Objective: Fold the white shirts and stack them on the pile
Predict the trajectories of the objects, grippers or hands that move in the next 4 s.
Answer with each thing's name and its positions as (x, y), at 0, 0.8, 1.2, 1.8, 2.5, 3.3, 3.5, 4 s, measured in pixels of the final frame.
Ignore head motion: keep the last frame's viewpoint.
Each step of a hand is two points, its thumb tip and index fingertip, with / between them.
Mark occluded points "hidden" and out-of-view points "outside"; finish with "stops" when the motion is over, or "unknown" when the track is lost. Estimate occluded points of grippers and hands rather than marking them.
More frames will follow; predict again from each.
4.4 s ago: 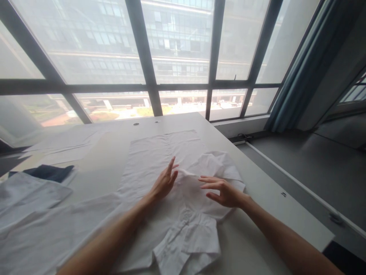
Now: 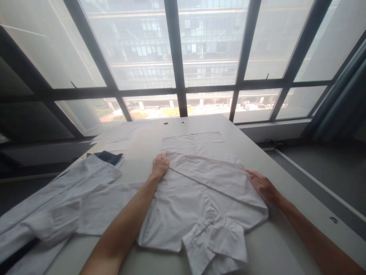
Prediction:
left hand: (168, 159)/(168, 153) (177, 159)/(179, 155) stops
right hand: (250, 176)/(244, 171) (241, 164)/(241, 164) (244, 178)/(234, 172) (230, 169)/(228, 161) (261, 159)/(249, 155) (275, 173)/(265, 171) (253, 162)/(245, 162) (256, 157)/(252, 157)

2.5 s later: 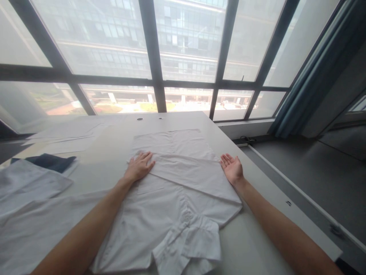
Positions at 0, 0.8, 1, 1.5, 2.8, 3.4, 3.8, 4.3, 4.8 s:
right hand: (236, 155)/(226, 153) (247, 168)/(239, 167) (229, 159)/(221, 160) (231, 154)/(228, 154) (215, 161)/(212, 155) (213, 166)/(216, 157) (231, 155)/(232, 149) (223, 160)/(221, 152) (221, 162)/(219, 151)

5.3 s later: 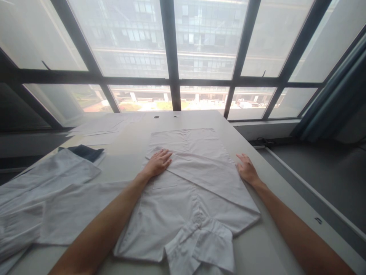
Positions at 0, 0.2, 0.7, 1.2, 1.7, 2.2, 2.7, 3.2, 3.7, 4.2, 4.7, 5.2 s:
right hand: (238, 162)/(236, 155) (235, 162)/(236, 156) (233, 163)/(233, 159) (236, 161)/(233, 159) (231, 167)/(232, 158) (232, 165)/(231, 159) (235, 160)/(232, 154) (221, 172)/(221, 161) (216, 175)/(211, 163) (226, 200)/(217, 185) (237, 171)/(235, 159) (228, 179)/(227, 168)

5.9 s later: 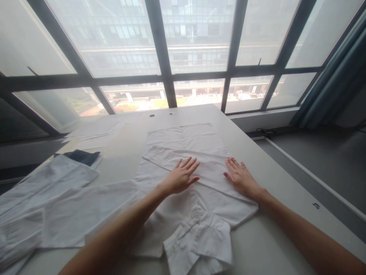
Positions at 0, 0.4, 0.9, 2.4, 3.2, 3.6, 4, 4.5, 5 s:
left hand: (196, 176)/(198, 162) (178, 160)/(176, 152) (178, 162)/(177, 152) unknown

